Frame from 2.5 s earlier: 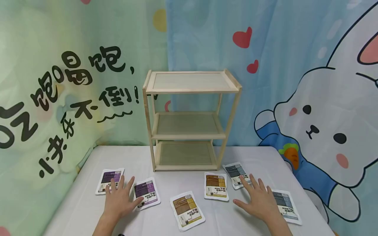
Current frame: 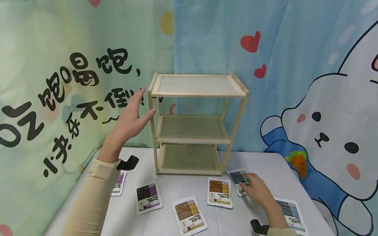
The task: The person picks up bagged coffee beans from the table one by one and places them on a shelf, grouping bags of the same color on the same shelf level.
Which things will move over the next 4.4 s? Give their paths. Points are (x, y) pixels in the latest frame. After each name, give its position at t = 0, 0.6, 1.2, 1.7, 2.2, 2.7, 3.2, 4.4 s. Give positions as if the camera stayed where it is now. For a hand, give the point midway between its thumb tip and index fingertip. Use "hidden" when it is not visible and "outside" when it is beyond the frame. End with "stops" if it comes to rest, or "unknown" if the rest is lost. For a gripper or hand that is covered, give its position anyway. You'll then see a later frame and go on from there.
gray-blue coffee bag: (240, 182) (240, 182) (240, 181) (239, 182) (244, 173) (242, 158) (229, 127) (179, 68)
left hand: (165, 100) (169, 84) stops
right hand: (249, 175) (251, 174) (252, 174) (249, 174) (255, 166) (254, 151) (242, 125) (195, 69)

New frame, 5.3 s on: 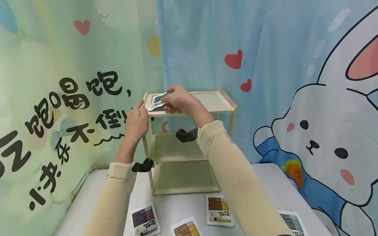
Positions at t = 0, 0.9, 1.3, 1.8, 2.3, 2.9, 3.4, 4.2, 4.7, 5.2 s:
gray-blue coffee bag: (292, 224) (292, 224) (292, 224) (292, 224) (292, 224) (292, 224) (292, 224) (286, 227) (267, 206) (245, 174)
right hand: (178, 97) (191, 101) (209, 109) (228, 140) (243, 172) (275, 196) (289, 204) (294, 215) (282, 194) (265, 160)

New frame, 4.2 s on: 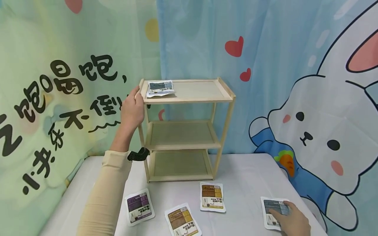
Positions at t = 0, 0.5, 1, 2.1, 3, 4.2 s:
gray-blue coffee bag: (277, 213) (262, 193) (246, 159) (205, 85) (190, 83) (203, 85)
right hand: (284, 202) (274, 182) (260, 150) (220, 83) (205, 81) (220, 85)

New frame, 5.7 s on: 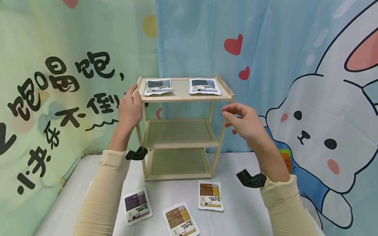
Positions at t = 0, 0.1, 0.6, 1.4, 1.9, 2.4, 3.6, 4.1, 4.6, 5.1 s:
yellow-brown coffee bag: (210, 196) (210, 196) (210, 196) (210, 196) (210, 195) (208, 190) (186, 155) (170, 136) (164, 132) (161, 132)
right hand: (232, 112) (233, 121) (235, 156) (229, 186) (224, 187) (219, 182) (199, 149) (185, 132) (181, 126) (177, 126)

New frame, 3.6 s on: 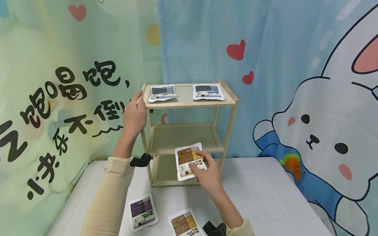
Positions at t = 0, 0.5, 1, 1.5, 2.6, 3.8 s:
yellow-brown coffee bag: (190, 161) (174, 142) (168, 137) stops
right hand: (204, 155) (189, 137) (185, 131) (182, 131) (185, 134) (202, 173)

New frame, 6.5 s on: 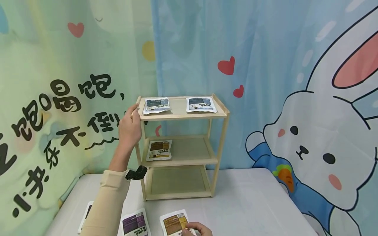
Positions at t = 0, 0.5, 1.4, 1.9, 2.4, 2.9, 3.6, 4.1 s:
yellow-brown coffee bag: (176, 226) (183, 204) (194, 155) (196, 148) stops
right hand: (196, 219) (204, 195) (214, 150) (216, 143) (215, 142) (215, 144) (217, 145) (216, 147)

